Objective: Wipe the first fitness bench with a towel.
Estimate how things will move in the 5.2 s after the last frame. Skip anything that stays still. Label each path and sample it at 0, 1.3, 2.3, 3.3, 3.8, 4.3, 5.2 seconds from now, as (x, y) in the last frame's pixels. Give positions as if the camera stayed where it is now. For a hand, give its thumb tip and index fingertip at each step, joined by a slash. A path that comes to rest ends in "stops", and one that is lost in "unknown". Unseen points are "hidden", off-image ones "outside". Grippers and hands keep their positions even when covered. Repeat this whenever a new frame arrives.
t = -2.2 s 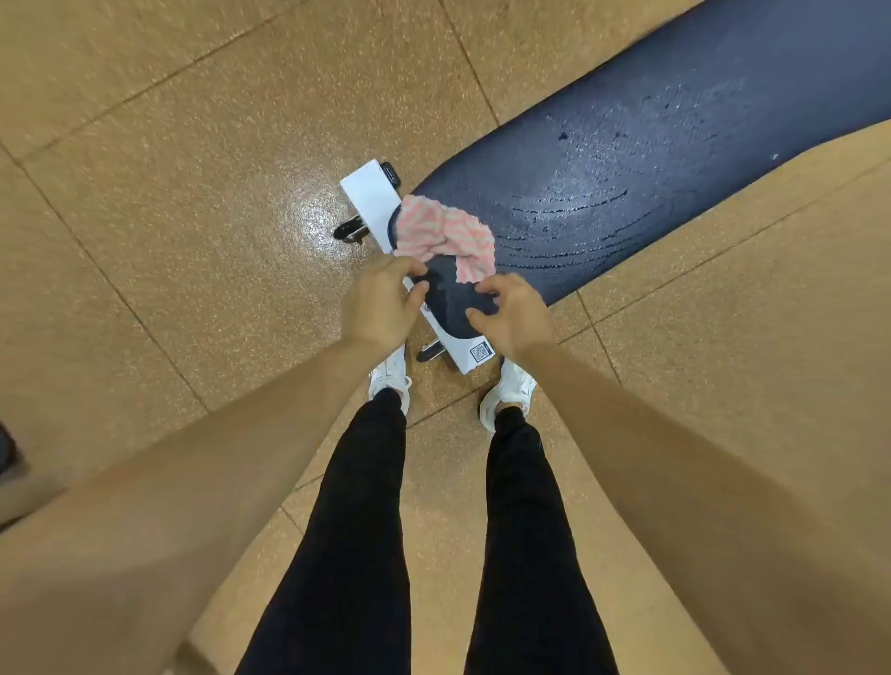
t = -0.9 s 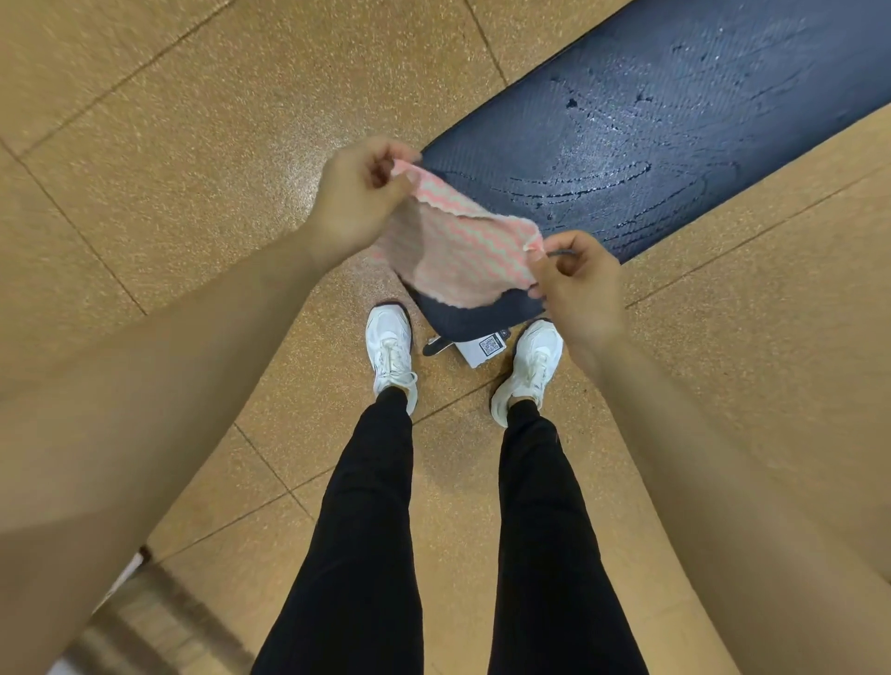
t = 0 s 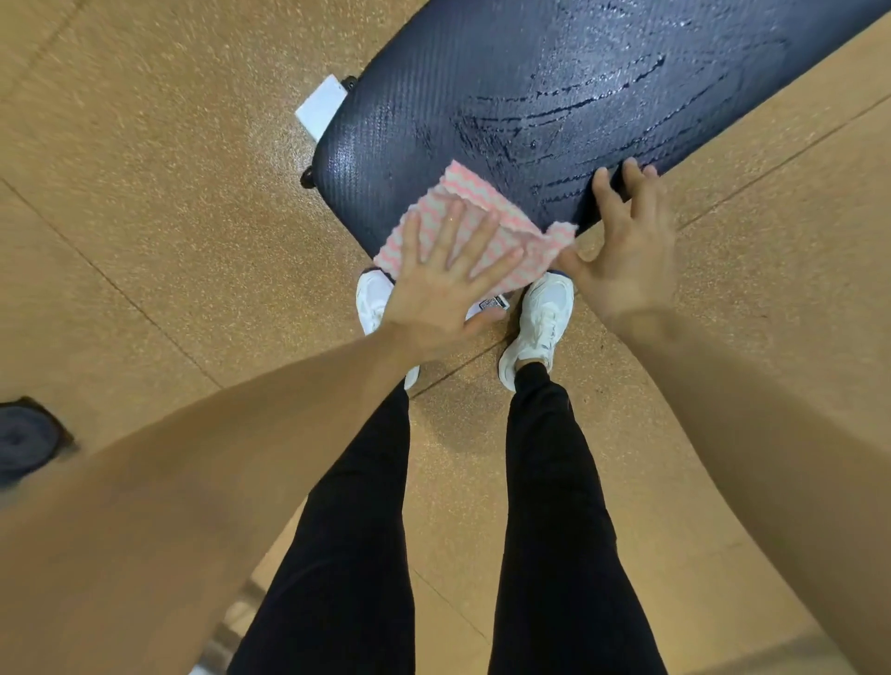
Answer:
pink and white striped towel: (466, 234) (545, 90) outside outside outside outside outside
left hand: (506, 307)/(515, 242) (581, 142)/(578, 53) (676, 31)/outside outside (877, 13)/outside outside outside
right hand: (558, 247)/(607, 175) (710, 111)/(780, 43) (786, 92)/(832, 14) outside outside outside outside

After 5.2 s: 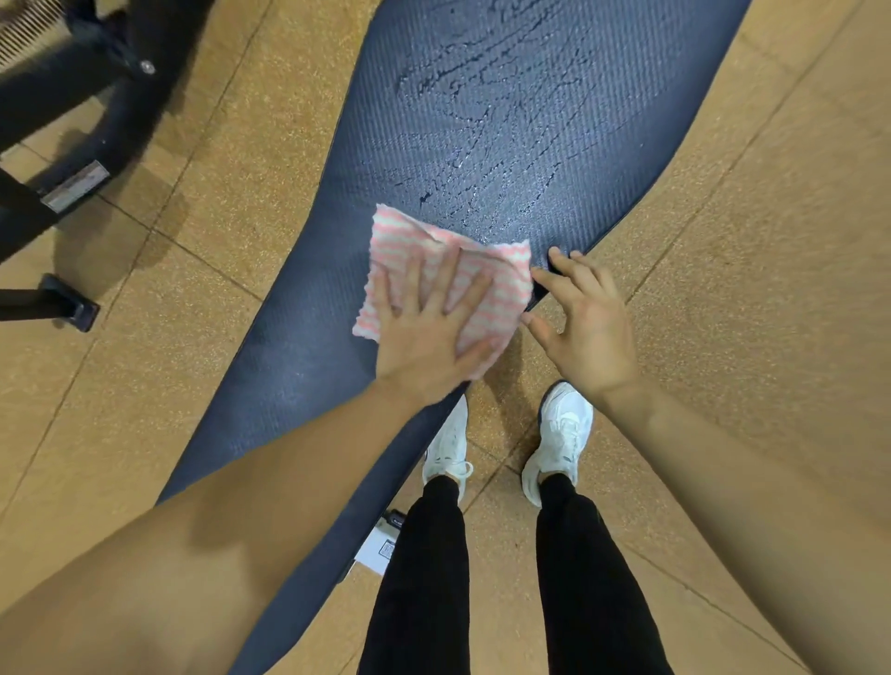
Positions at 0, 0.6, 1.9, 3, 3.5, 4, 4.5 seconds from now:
pink and white striped towel: (444, 290) (444, 208) (526, 190) (557, 80) outside (598, 55) outside
left hand: (493, 337)/(480, 271) (500, 243)/(469, 175) (586, 227)/(555, 164) (601, 122)/(587, 57) (577, 30)/outside (659, 95)/(626, 26) outside
right hand: (523, 317)/(536, 272) (594, 229)/(636, 158) (645, 212)/(641, 171) (694, 59)/outside (696, 70)/outside (711, 70)/outside outside

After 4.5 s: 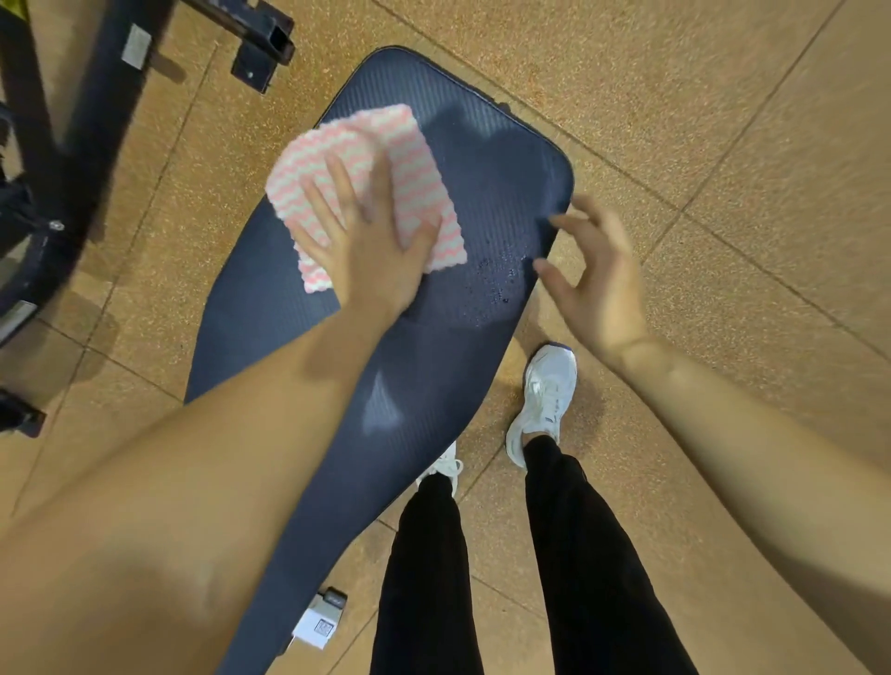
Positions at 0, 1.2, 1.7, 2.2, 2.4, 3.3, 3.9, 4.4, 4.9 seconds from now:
pink and white striped towel: (366, 198) (454, 154) (449, 211) (337, 180) (328, 179) (468, 111) (535, 173) (524, 279) (517, 280)
left hand: (429, 220)/(376, 163) (519, 181)/(486, 115) (489, 251)/(471, 190) (328, 213)/(294, 159) (304, 194)/(282, 156) (462, 113)/(464, 46) (560, 256)/(557, 178) (560, 371)/(544, 337) (501, 296)/(526, 292)
right hand: (540, 261)/(553, 220) (554, 209)/(563, 168) (526, 212)/(515, 177) (359, 205)/(334, 119) (325, 183)/(305, 111) (487, 127)/(520, 142) (597, 229)/(594, 196) (528, 255)/(552, 251) (524, 276)/(536, 270)

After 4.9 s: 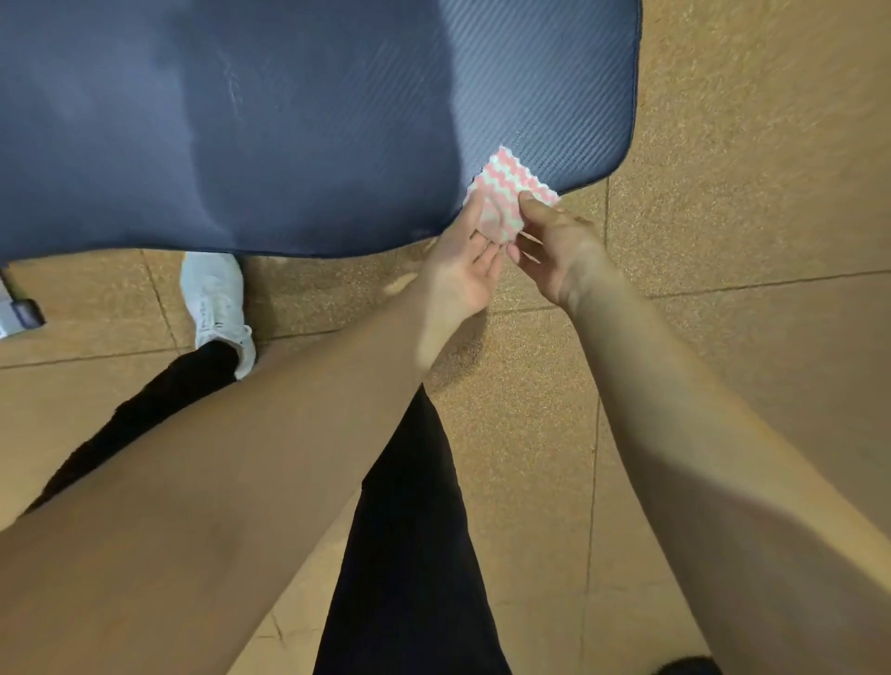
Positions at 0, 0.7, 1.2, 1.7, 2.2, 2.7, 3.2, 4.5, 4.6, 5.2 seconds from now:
pink and white striped towel: (507, 195) (354, 228) (185, 222) (27, 224) outside outside outside outside outside outside
left hand: (489, 186)/(501, 212) (323, 213)/(346, 233) (140, 190)/(166, 222) outside/(11, 221) outside outside outside outside outside outside
right hand: (516, 197)/(521, 209) (413, 263)/(405, 194) (380, 258)/(397, 201) (123, 289)/(86, 225) (97, 287)/(78, 225) outside outside outside outside outside

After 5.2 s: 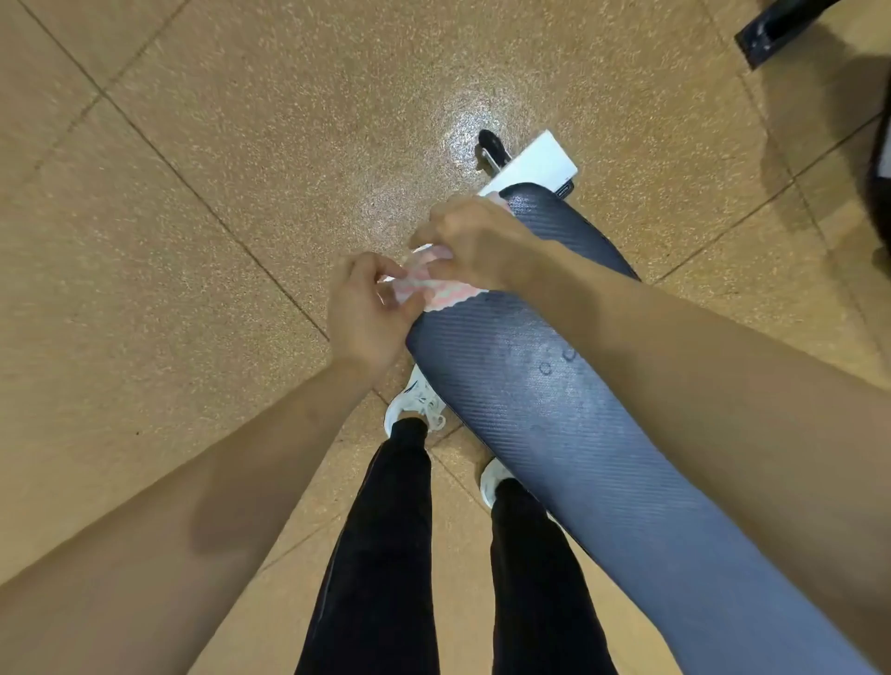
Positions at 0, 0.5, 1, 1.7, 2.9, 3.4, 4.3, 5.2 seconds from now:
pink and white striped towel: (440, 276) (531, 223) (609, 303) (669, 389) (774, 519) (810, 560) outside outside
left hand: (430, 294)/(401, 279) (475, 323)/(467, 278) (476, 324)/(467, 282) (548, 389)/(556, 330) (673, 511)/(659, 424) (740, 601)/(774, 540) outside outside/(879, 657)
right hand: (422, 267)/(418, 244) (550, 245)/(568, 200) (620, 315)/(647, 252) (665, 383)/(688, 335) (787, 517)/(787, 485) (822, 558)/(824, 528) outside outside

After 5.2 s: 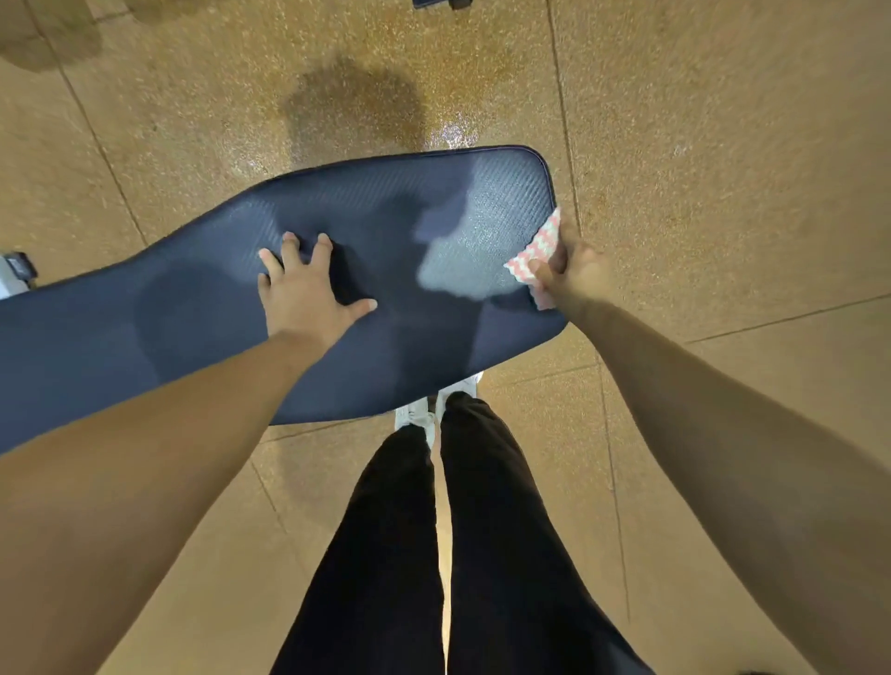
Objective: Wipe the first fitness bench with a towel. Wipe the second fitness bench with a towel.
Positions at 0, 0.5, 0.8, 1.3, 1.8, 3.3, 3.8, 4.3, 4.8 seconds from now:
pink and white striped towel: (540, 259) (529, 389) (595, 415) outside outside outside outside outside outside
left hand: (375, 303)/(319, 239) (406, 343)/(388, 317) (585, 415)/(584, 399) outside outside outside outside outside outside
right hand: (536, 265)/(562, 215) (522, 374)/(529, 376) (607, 388)/(596, 397) outside outside outside outside outside outside

